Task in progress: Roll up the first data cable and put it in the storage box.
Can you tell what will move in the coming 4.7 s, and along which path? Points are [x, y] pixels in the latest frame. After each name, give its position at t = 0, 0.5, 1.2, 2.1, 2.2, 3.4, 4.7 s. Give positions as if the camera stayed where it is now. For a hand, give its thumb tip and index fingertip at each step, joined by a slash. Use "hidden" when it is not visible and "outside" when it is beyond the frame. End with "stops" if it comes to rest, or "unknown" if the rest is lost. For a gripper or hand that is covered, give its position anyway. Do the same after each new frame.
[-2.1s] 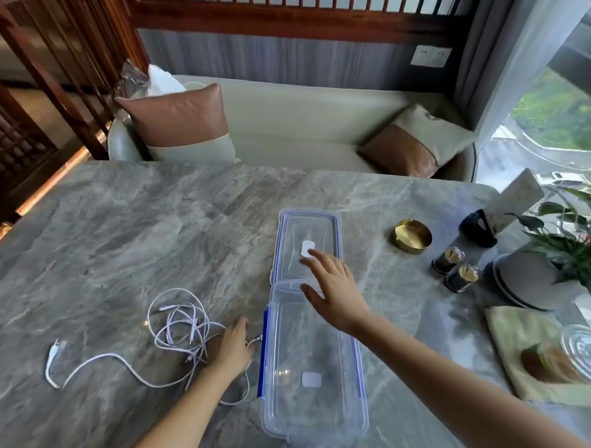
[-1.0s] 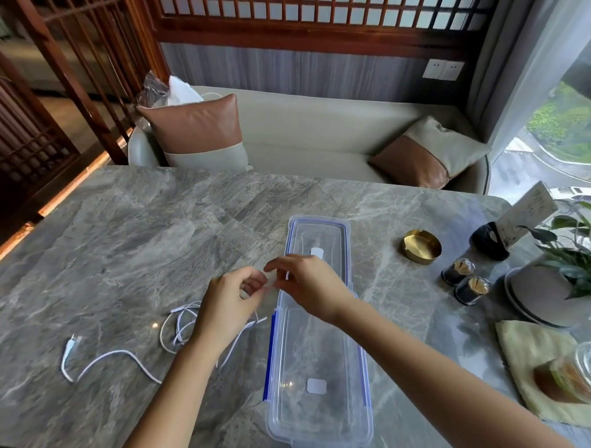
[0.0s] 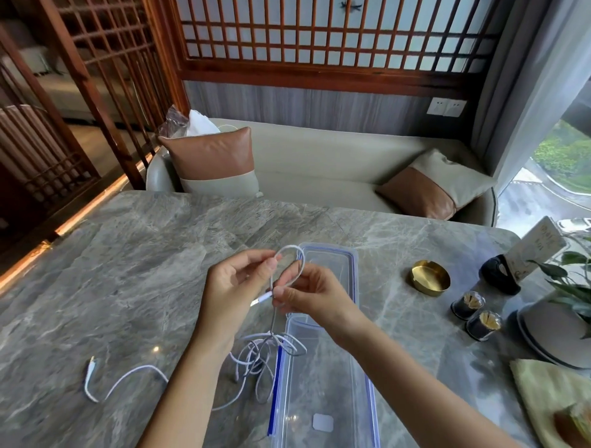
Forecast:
white data cable with orange USB plug: [280, 286] [237, 257] [175, 216] [176, 288] [176, 285] [188, 307] [175, 314]
left hand: [277, 261]/[280, 253] [233, 260]/[228, 257] [161, 225]/[168, 224] [155, 278]/[157, 275] [152, 275]/[155, 273] [186, 298]/[184, 295] [168, 291]/[163, 316]
right hand: [272, 294]/[279, 290] [226, 272]/[234, 266] [193, 267]/[163, 282] [217, 275]/[193, 275] [219, 266]/[196, 268] [196, 311]/[183, 297] [186, 309]/[177, 324]

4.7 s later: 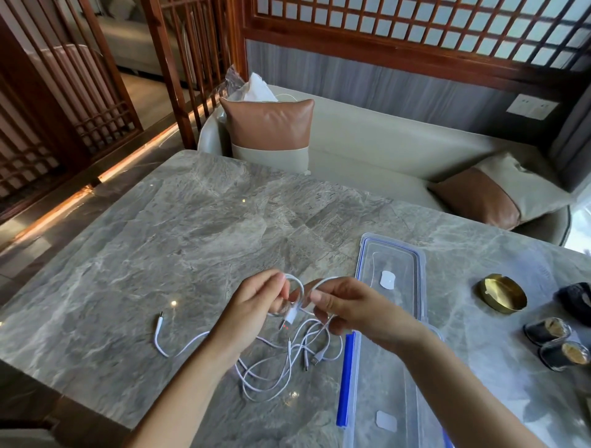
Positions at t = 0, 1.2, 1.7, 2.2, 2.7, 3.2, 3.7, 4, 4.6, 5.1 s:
white data cable with orange USB plug: [295, 297] [300, 306] [296, 274] [301, 292] [291, 282] [281, 291] [279, 284] [284, 288] [281, 292] [276, 270]
left hand: [286, 271]/[287, 299] [298, 283]/[290, 311] [276, 271]/[301, 268] [288, 291]/[296, 312] [273, 271]/[285, 282] [268, 269]/[284, 276] [271, 266]/[280, 260] [270, 273]/[278, 274] [285, 279]/[287, 275] [285, 292]/[286, 275]
right hand: [305, 294]/[298, 309] [303, 287]/[287, 286] [311, 276]/[299, 265] [317, 256]/[293, 266] [302, 271]/[293, 275] [309, 263]/[287, 272] [288, 283]/[288, 289] [285, 289]/[283, 289] [294, 290]/[289, 297] [289, 274]/[278, 271]

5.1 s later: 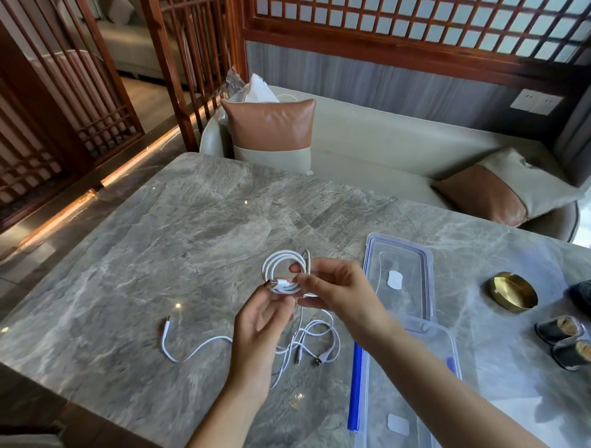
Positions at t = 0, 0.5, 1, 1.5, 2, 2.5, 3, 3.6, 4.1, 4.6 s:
white data cable with orange USB plug: [285, 272] [302, 300] [296, 271] [288, 268] [298, 291] [302, 275] [301, 301] [286, 289] [290, 280] [294, 268]
left hand: [296, 295]/[296, 278] [294, 298]/[298, 325] [289, 285]/[301, 283] [273, 271]/[285, 279] [300, 290]/[305, 305] [290, 264]/[303, 283] [307, 291]/[305, 313] [288, 267]/[285, 289] [279, 265]/[285, 295] [280, 265]/[298, 278]
right hand: [298, 277]/[287, 273] [300, 287]/[293, 296] [303, 278]/[296, 271] [292, 280]/[285, 263] [304, 283]/[289, 276] [309, 279]/[304, 281] [308, 304]/[302, 300] [299, 286]/[301, 293] [294, 291]/[289, 282] [303, 272]/[300, 266]

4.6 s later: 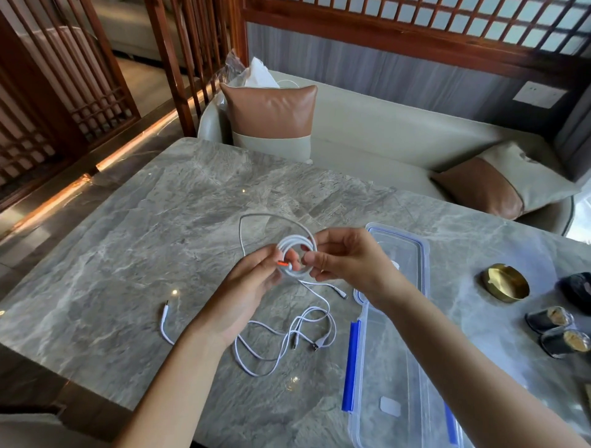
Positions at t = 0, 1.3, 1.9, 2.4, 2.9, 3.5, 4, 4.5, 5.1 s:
white data cable with orange USB plug: [295, 254] [381, 304] [388, 285] [375, 259] [397, 273] [379, 275] [384, 291] [403, 308] [401, 283]
left hand: [281, 250]/[299, 264] [383, 297]/[372, 270] [378, 283]/[393, 294] [358, 259]/[371, 268] [385, 271]/[395, 282] [362, 274]/[376, 281] [382, 292]/[370, 274] [372, 275]/[382, 267] [380, 299]/[390, 294]
right hand: [304, 259]/[301, 252] [383, 304]/[381, 309] [391, 285]/[383, 279] [370, 302]/[344, 316] [373, 300]/[377, 325] [403, 273]/[386, 276] [399, 285]/[398, 301] [409, 296]/[414, 314] [415, 276]/[411, 286]

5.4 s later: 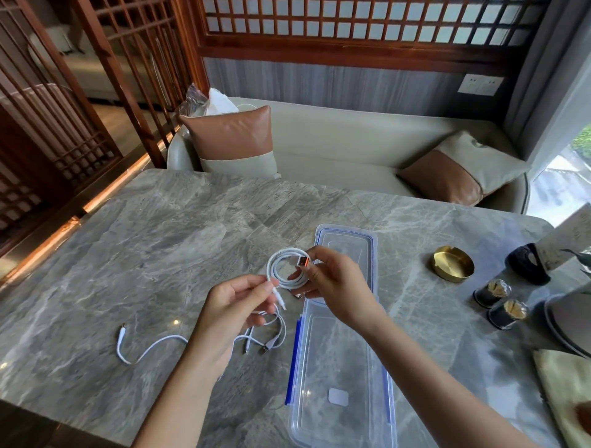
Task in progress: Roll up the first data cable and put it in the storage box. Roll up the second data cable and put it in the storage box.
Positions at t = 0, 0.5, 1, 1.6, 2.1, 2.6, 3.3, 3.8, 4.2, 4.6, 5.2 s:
white data cable with orange USB plug: [288, 269] [287, 274] [288, 279] [293, 288] [295, 289] [288, 284] [330, 323] [326, 320] [319, 319] stops
left hand: [275, 285]/[281, 286] [278, 272]/[277, 269] [277, 270]/[277, 268] [291, 292]/[297, 278] [299, 286]/[302, 280] [287, 278]/[292, 268] [324, 326]/[322, 317] [306, 314]/[304, 297] [304, 323]/[303, 312] [304, 322]/[304, 312] [280, 295]/[283, 292]
right hand: [301, 263]/[299, 271] [294, 272]/[287, 276] [294, 276]/[283, 276] [312, 262]/[291, 286] [298, 302]/[290, 298] [322, 284]/[314, 285] [333, 325]/[333, 328] [330, 329]/[332, 330] [323, 328]/[329, 328] [321, 323]/[330, 322] [312, 290]/[310, 293]

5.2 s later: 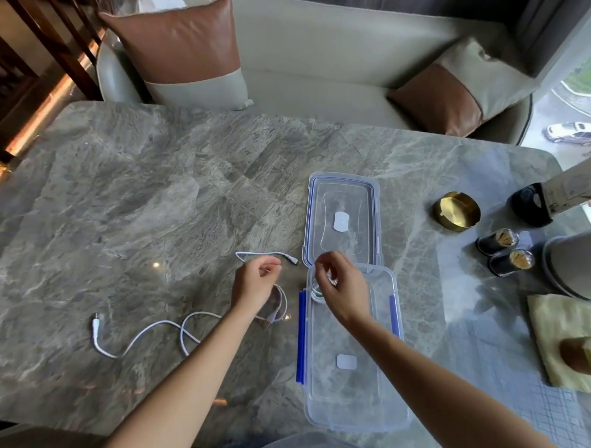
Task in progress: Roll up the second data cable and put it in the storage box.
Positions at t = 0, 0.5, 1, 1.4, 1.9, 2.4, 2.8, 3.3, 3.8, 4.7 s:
white data cable: [199, 321] [244, 269] [237, 268] [243, 252] [246, 268] [238, 258] [229, 253] [253, 264] [254, 278] [250, 295]
left hand: [278, 268]/[281, 264] [248, 259]/[240, 243] [242, 260]/[240, 259] [239, 240]/[242, 241] [231, 252]/[241, 248] [246, 260]/[247, 260] [234, 251]/[237, 255] [256, 272]/[259, 278] [242, 264]/[255, 277] [250, 270]/[257, 285]
right hand: [318, 265]/[317, 269] [271, 262]/[272, 245] [263, 249]/[267, 249] [261, 248]/[261, 245] [262, 262]/[262, 261] [248, 255]/[250, 252] [249, 260]/[229, 273] [270, 248]/[257, 242] [267, 266]/[264, 274] [263, 288]/[256, 282]

